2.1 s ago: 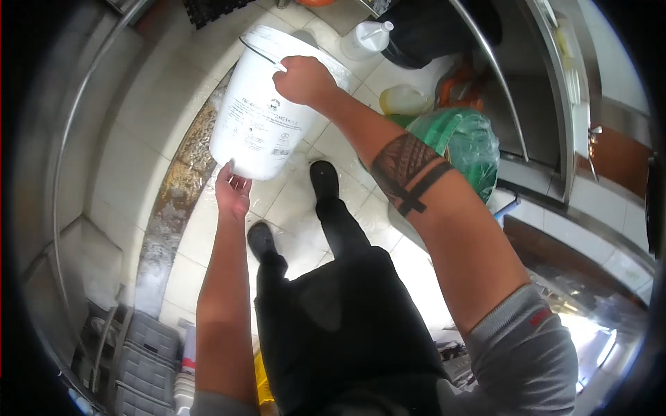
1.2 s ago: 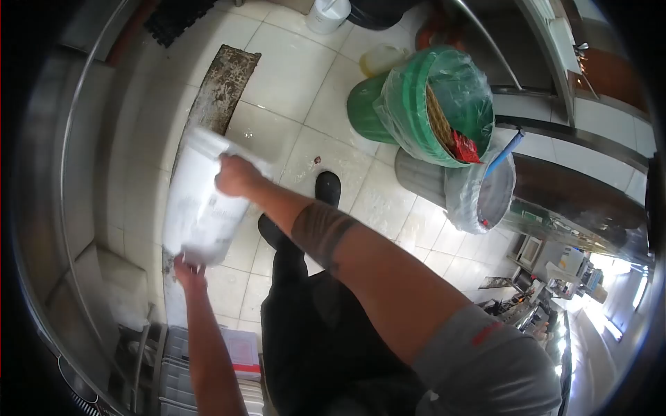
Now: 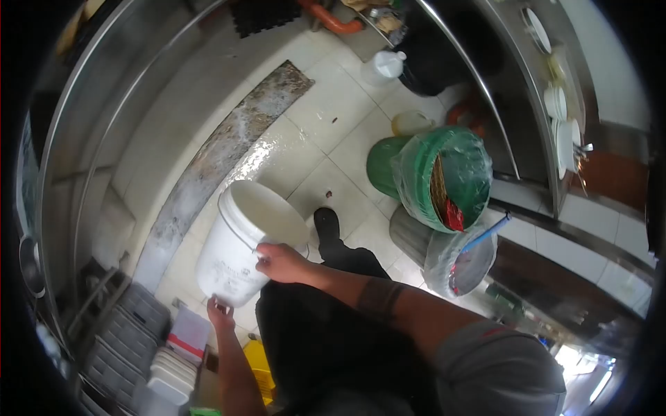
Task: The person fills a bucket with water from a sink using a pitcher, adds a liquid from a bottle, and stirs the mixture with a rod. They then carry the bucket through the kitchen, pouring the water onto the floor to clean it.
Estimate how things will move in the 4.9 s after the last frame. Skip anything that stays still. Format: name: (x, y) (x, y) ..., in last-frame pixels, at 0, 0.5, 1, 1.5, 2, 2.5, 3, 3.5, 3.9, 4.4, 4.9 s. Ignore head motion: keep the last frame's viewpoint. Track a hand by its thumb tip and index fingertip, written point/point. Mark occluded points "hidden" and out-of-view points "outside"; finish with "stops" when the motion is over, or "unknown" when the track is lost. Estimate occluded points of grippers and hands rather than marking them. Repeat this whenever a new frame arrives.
white plastic bucket: (248, 241) (251, 287) (225, 278) (222, 301) stops
clear plastic bag: hidden hidden (89, 300) (89, 300) (89, 300) (114, 308) (141, 345) (193, 380) (204, 370) (196, 372) (202, 370)
left hand: (212, 296)/(216, 294) (245, 364)/(251, 349) (194, 329)/(195, 323) (201, 297)/(196, 296) (263, 271)/(269, 268) (139, 300)/(135, 313) (152, 334)/(145, 335) (222, 378)/(221, 370) (227, 357)/(225, 350) (208, 378)/(205, 372) (244, 358)/(232, 357)
right hand: (260, 263)/(261, 256) (263, 359)/(261, 351) (298, 256)/(286, 243) (270, 195)/(267, 184) (105, 250)/(106, 242) (106, 273)/(112, 272) (150, 275)/(164, 274) (169, 344)/(171, 341) (183, 352)/(180, 349) (177, 321)/(176, 318) (183, 323)/(188, 325)

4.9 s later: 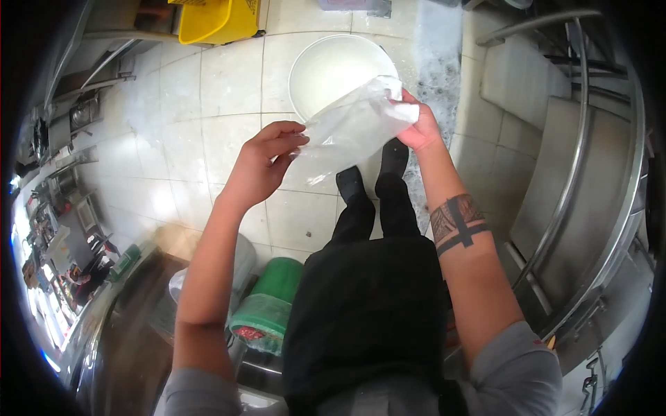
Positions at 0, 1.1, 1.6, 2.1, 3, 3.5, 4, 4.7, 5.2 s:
clear plastic bag: (356, 127) (352, 85) (357, 98) (353, 95) (361, 91) (338, 84) (512, 49) hidden hidden
steel pitcher with handle: (636, 145) (636, 145) (636, 145) (636, 145) (636, 145) (636, 145) (636, 145) (628, 185) (650, 230)
left hand: (292, 160)/(309, 147) (325, 103)/(316, 72) (316, 111)/(316, 78) (314, 105)/(319, 72) (325, 100)/(331, 71) (318, 83)/(340, 59) (532, 60)/(551, 60) (612, 298)/(613, 295) (604, 238)/(605, 218)
right hand: (398, 98)/(386, 84) (386, 70)/(364, 51) (397, 89)/(384, 56) (400, 111)/(371, 76) (415, 111)/(394, 85) (444, 183)/(442, 172) (479, 233)/(478, 226) (624, 230)/(611, 223) (636, 272)/(637, 273)

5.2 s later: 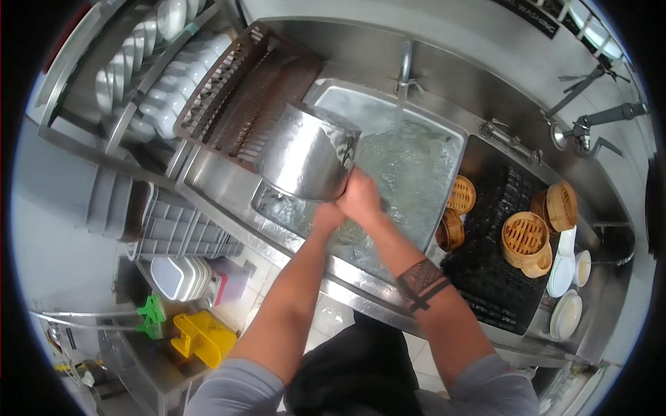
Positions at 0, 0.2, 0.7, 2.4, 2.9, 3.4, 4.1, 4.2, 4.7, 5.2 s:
steel pitcher with handle: (308, 152) (325, 137) (353, 187) (154, 168) (363, 202) (275, 245) (153, 314) (127, 296) (393, 168) (326, 222)
left hand: (348, 206)/(339, 197) (340, 197)/(334, 182) (261, 269)/(258, 272) outside outside outside outside outside outside outside
right hand: (336, 184)/(344, 171) (369, 169)/(369, 160) (353, 213)/(359, 216) (231, 226)/(229, 215) (376, 218)/(384, 221) (312, 296)/(331, 301) (215, 365)/(210, 354) (203, 351)/(183, 334) (405, 199)/(411, 201) (357, 264)/(371, 265)

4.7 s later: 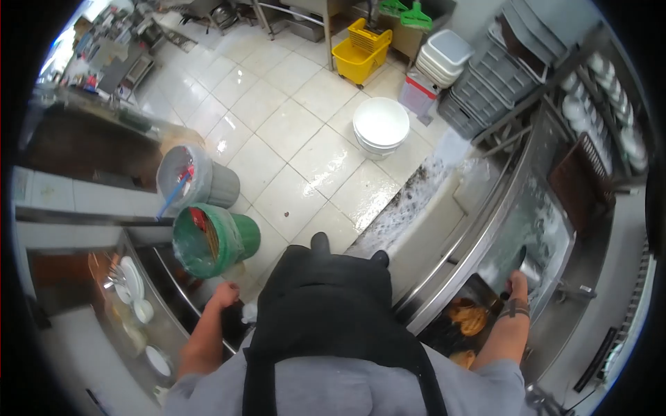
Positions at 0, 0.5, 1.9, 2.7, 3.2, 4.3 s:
steel pitcher with handle: (528, 268) (551, 221) (527, 259) (559, 155) (516, 57) (540, 230)
left hand: (238, 291)/(239, 290) (245, 261)/(246, 260) (239, 298)/(240, 295) (245, 281)/(247, 278) (248, 301)/(251, 300) (249, 264)/(251, 261)
right hand: (513, 272)/(511, 277) (547, 235)/(547, 242) (514, 268)/(516, 273) (556, 178)/(559, 186) (512, 95)/(515, 96) (538, 240)/(538, 246)

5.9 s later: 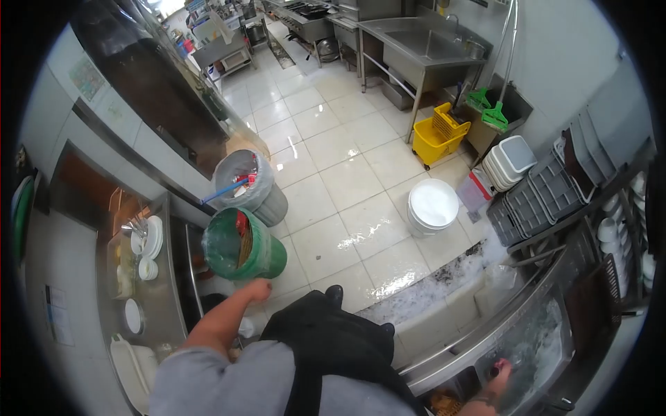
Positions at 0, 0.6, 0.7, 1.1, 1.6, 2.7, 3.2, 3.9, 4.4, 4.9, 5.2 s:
steel pitcher with handle: (512, 354) (584, 277) (586, 270) (562, 190) (555, 351) (577, 258) (568, 174) (518, 361) (563, 304) (557, 203) (593, 237)
left hand: (268, 292)/(271, 290) (261, 295)/(264, 294) (260, 296)/(262, 296) (256, 310)/(259, 309) (257, 306)/(259, 304) (258, 296)/(261, 294) (254, 307)/(257, 305) (250, 289)/(251, 286) (285, 270)/(288, 270) (249, 284)/(250, 285) (261, 286)/(263, 284)
right hand: (505, 361)/(503, 363) (575, 300)/(575, 307) (577, 292)/(578, 299) (551, 216)/(552, 219) (539, 352)/(538, 356) (570, 276)/(570, 282) (556, 211)/(558, 214) (504, 363)/(499, 367) (549, 322)/(547, 328) (547, 231)/(546, 235) (566, 278)/(573, 277)

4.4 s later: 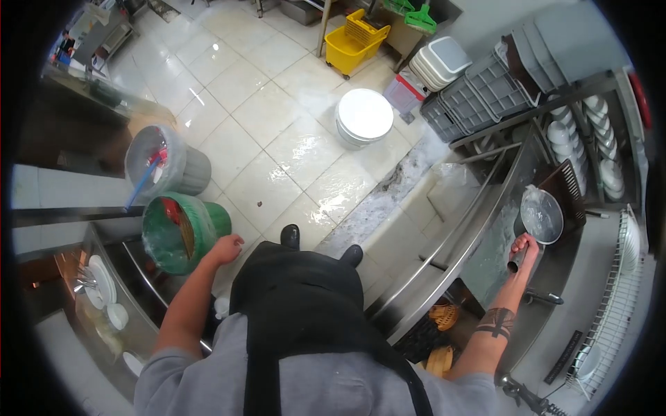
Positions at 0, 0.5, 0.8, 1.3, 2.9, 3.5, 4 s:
steel pitcher with handle: (539, 216) (529, 122) (562, 154) (491, 254) (512, 222) hidden hidden
left hand: (238, 248)/(240, 245) (209, 275)/(211, 275) (222, 272)/(222, 268) (232, 288)/(233, 284) (241, 185)/(244, 184) (335, 113)/(332, 118) (338, 112)/(340, 121)
right hand: (527, 233)/(527, 240) (519, 149)/(518, 153) (538, 192)/(544, 190) (486, 261)/(486, 264) (506, 240)/(505, 241) (429, 159)/(433, 153) (376, 122)/(372, 126)

